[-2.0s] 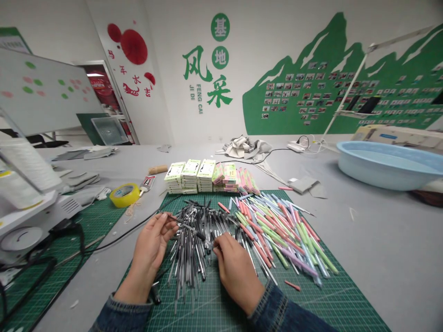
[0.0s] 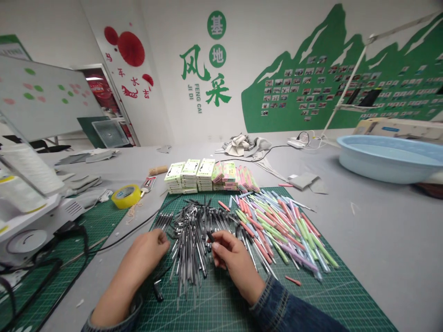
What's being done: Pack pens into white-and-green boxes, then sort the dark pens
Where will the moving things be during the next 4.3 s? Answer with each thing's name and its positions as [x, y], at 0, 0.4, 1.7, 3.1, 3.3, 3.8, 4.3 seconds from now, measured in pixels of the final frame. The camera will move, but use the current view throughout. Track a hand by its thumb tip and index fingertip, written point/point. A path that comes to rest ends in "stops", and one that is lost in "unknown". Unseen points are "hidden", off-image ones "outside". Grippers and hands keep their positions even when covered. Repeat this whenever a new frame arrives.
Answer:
clear pen with black grip: [211, 239] [214, 239] [219, 236] [156, 216] [157, 219] [150, 227] [140, 237]
left hand: [169, 243]/[167, 246] [199, 222]/[198, 218] [206, 232]/[208, 229] [158, 217]/[157, 213] [162, 218]/[160, 215] [158, 226]/[155, 224] [163, 268]/[166, 266]
right hand: [212, 244]/[211, 240] [213, 246]/[211, 241] [212, 241]/[209, 249] [218, 236]/[217, 239] [219, 237]/[217, 239] [219, 238]/[218, 238] [222, 236]/[220, 235]

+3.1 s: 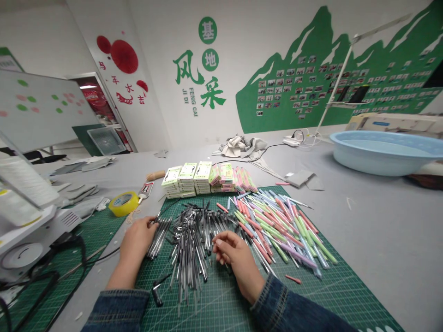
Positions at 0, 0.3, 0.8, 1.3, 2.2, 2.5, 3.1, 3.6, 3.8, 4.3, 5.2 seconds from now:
clear pen with black grip: [153, 222] [154, 225] [147, 234] [136, 245] stops
clear pen with black grip: hidden hidden hidden hidden hidden [213, 240] [203, 243] [203, 243] [202, 244] [210, 244] [210, 244]
thin pen refill: hidden hidden hidden hidden hidden [177, 239] [186, 227] [184, 226] [191, 230] hidden hidden
left hand: [157, 222]/[156, 219] [160, 224]/[159, 221] [156, 232]/[154, 230] [163, 275]/[166, 272] [179, 246]/[176, 252] [176, 239]/[174, 244] [180, 219]/[177, 218] [180, 218]/[177, 218] [188, 224]/[187, 222] [159, 263]/[161, 262] [165, 252]/[164, 254]
right hand: [216, 239]/[215, 241] [217, 240]/[215, 241] [217, 240]/[217, 241] [220, 238]/[219, 237] [226, 252]/[217, 247] [223, 253]/[214, 244] [217, 258]/[209, 252] [218, 260]/[209, 253] [215, 259]/[209, 253] [212, 251]/[211, 249] [212, 251]/[212, 249]

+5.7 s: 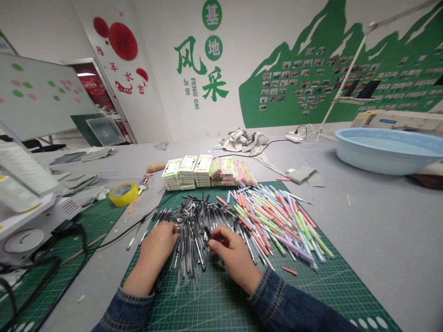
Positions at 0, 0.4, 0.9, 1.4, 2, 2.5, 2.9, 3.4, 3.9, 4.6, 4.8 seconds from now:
clear pen with black grip: [208, 234] [210, 234] [209, 234] [209, 231] [211, 233] [209, 234] [209, 234] [210, 230] [206, 233] [148, 222] [151, 223]
left hand: [175, 234]/[176, 237] [175, 228]/[175, 230] [199, 215]/[198, 212] [202, 222]/[202, 219] [204, 224]/[206, 223] [204, 226]/[206, 226] [204, 226]/[206, 225] [210, 229]/[214, 221] [208, 225]/[211, 218] [153, 220]/[153, 218] [155, 221]/[157, 219]
right hand: [211, 243]/[211, 241] [211, 242]/[211, 240] [211, 242]/[211, 242] [211, 238]/[210, 239] [208, 242]/[214, 239] [209, 237]/[209, 248] [209, 240]/[211, 243] [213, 233]/[209, 238] [210, 234]/[207, 239] [220, 230]/[216, 231] [222, 230]/[219, 229]

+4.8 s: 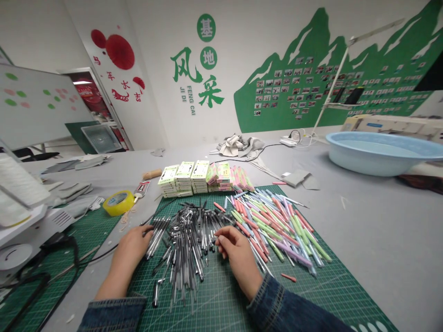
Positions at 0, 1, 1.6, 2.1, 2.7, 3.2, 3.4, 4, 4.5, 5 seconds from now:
clear pen with black grip: hidden hidden hidden hidden hidden [219, 223] [221, 219] [210, 247] [197, 244] [193, 238]
thin pen refill: hidden hidden hidden hidden hidden hidden [199, 253] [199, 243] [166, 218] [169, 220]
left hand: [152, 230]/[153, 229] [201, 231]/[197, 235] [208, 235]/[204, 235] [206, 237]/[203, 236] [209, 254]/[205, 248] [202, 252]/[201, 255] [199, 255]/[197, 261] [202, 236]/[202, 238] [158, 213]/[158, 211] [156, 215]/[157, 211]
right hand: [220, 238]/[216, 236] [226, 240]/[220, 236] [225, 240]/[221, 241] [227, 243]/[222, 245] [229, 236]/[227, 239] [225, 237]/[224, 241] [222, 238]/[222, 239] [209, 251]/[209, 251] [212, 259]/[205, 256] [212, 259]/[205, 257]

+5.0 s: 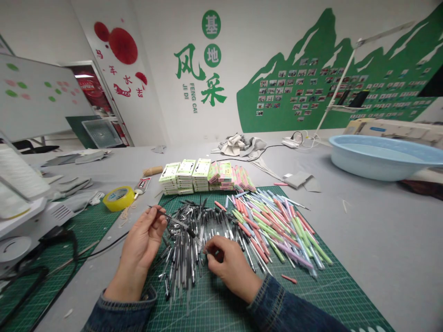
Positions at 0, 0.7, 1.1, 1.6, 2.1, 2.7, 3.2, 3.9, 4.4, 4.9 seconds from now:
clear pen with black grip: [195, 236] [197, 238] [207, 240] [212, 235] [211, 235] [208, 238] [206, 239] stops
thin pen refill: [170, 218] [189, 226] hidden hidden hidden hidden hidden hidden hidden hidden
left hand: [157, 212]/[158, 208] [189, 227]/[192, 222] [188, 227]/[190, 224] [165, 243]/[164, 246] [172, 241]/[175, 244] [186, 225]/[185, 219] [200, 228]/[199, 222] [203, 231]/[205, 228] [204, 233]/[206, 230] [203, 234]/[207, 233]
right hand: [213, 258]/[206, 256] [206, 258]/[206, 257] [209, 244]/[205, 246] [213, 239]/[210, 241] [211, 241]/[211, 241] [210, 244]/[209, 244] [210, 247]/[208, 246] [208, 246]/[209, 243] [208, 245]/[209, 253] [210, 243]/[205, 254]

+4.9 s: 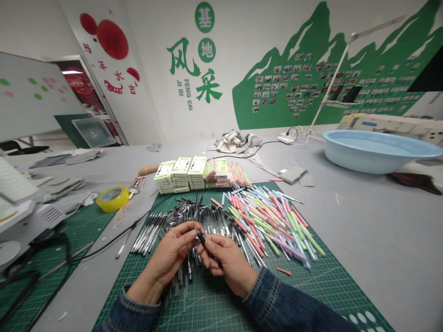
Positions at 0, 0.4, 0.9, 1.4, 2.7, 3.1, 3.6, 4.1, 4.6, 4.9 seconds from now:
clear pen with black grip: [201, 239] [202, 238] [203, 237] [203, 237] [157, 221] [142, 221] [145, 222] [139, 229] [132, 237] [132, 237]
left hand: [198, 231]/[202, 230] [199, 229]/[198, 228] [197, 227]/[202, 223] [196, 226]/[202, 223] [163, 215]/[164, 211] [149, 221]/[147, 223] [151, 221]/[150, 222] [167, 227]/[170, 227] [197, 238]/[197, 236] [193, 233]/[195, 229]
right hand: [205, 240]/[201, 251] [204, 240]/[201, 249] [207, 238]/[202, 251] [206, 240]/[202, 251] [209, 234]/[208, 237] [211, 234]/[211, 237] [212, 234]/[211, 237] [210, 251]/[202, 250] [215, 244]/[208, 241] [210, 247]/[201, 240]

